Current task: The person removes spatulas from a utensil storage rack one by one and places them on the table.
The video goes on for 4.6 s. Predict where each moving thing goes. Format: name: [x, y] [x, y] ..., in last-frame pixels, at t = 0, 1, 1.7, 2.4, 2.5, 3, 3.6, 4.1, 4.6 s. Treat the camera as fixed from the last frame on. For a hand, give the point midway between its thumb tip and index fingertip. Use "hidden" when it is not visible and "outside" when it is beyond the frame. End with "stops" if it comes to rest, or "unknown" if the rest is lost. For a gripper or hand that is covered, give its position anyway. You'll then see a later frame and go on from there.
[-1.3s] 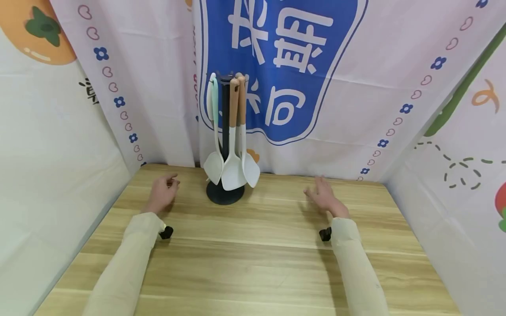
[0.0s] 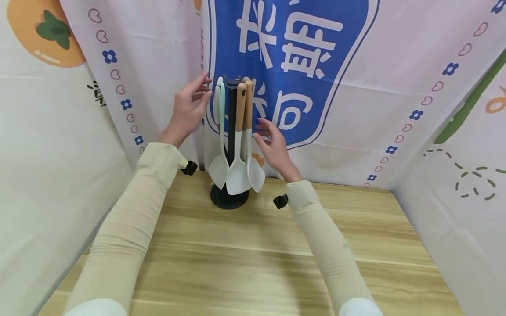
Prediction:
white spatula with wooden handle: [249, 142] [248, 141] [248, 142] [250, 142] [251, 142] [256, 145] [263, 154] [264, 163] [267, 174]
left hand: [203, 83] [213, 83] stops
right hand: [249, 127] [239, 125] [241, 121] [243, 121] [244, 121] [250, 125] [254, 133] [257, 141] [262, 153]

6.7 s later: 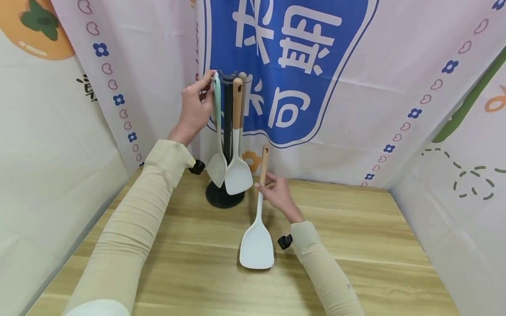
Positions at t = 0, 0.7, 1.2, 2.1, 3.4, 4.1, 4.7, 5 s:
right hand: [251, 180] [253, 182] [253, 185] [252, 189] [253, 196] [253, 196] [260, 171] [255, 151]

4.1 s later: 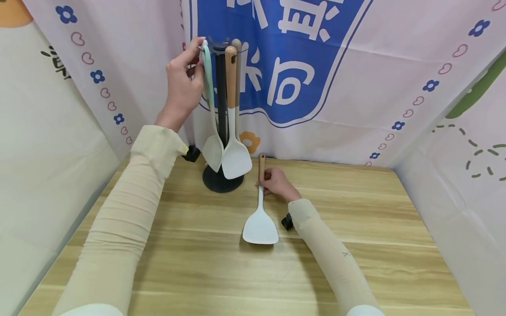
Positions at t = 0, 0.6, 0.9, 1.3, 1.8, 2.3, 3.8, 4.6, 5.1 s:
beige spatula with gray handle: [238, 105] [238, 105] [238, 105] [238, 105] [238, 105] [242, 110] [255, 116] [261, 129] [269, 133]
right hand: [252, 181] [258, 155] [253, 133] [238, 111] [233, 112] [234, 113] [246, 114] [252, 122] [258, 126]

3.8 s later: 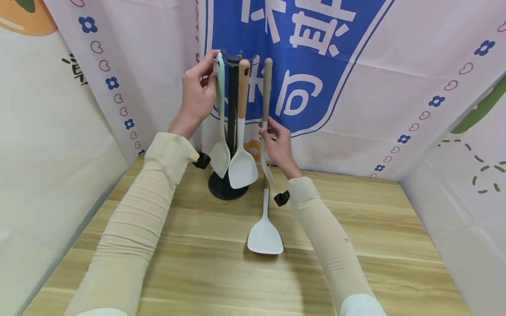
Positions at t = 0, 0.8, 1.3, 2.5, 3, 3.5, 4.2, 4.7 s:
beige spatula with gray handle: [265, 125] [270, 137] [278, 142] [293, 159] [296, 168] [298, 177] [300, 188] [301, 196]
right hand: [255, 123] [260, 130] [266, 134] [282, 145] [286, 154] [289, 161] [290, 171] [290, 178]

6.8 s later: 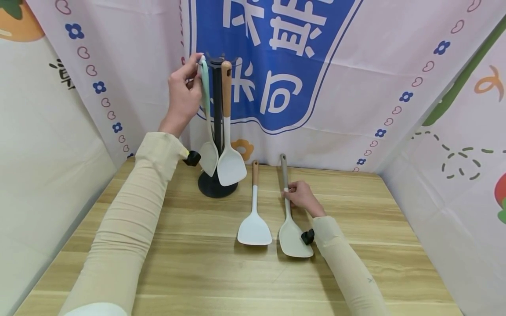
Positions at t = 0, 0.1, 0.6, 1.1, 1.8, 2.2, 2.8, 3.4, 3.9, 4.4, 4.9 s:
right hand: [277, 191] [277, 192] [277, 196] [278, 199] [279, 200] [280, 185] [252, 152] [228, 132] [221, 108] [216, 103] [224, 101]

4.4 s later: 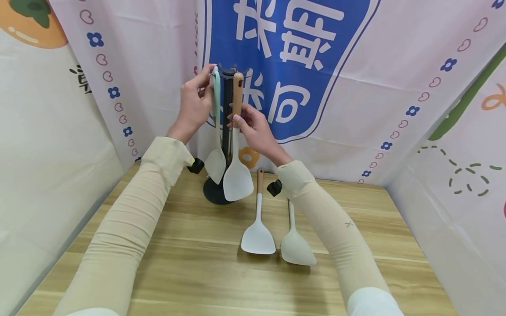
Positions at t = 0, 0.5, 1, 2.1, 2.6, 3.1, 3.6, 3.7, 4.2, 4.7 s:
white spatula with wooden handle: [236, 138] [244, 136] [255, 139] [278, 147] [286, 151] [293, 154] [298, 156] [299, 157] [304, 160] [307, 162]
right hand: [226, 111] [235, 109] [245, 111] [269, 119] [277, 122] [284, 125] [289, 128] [291, 128] [295, 130] [299, 132]

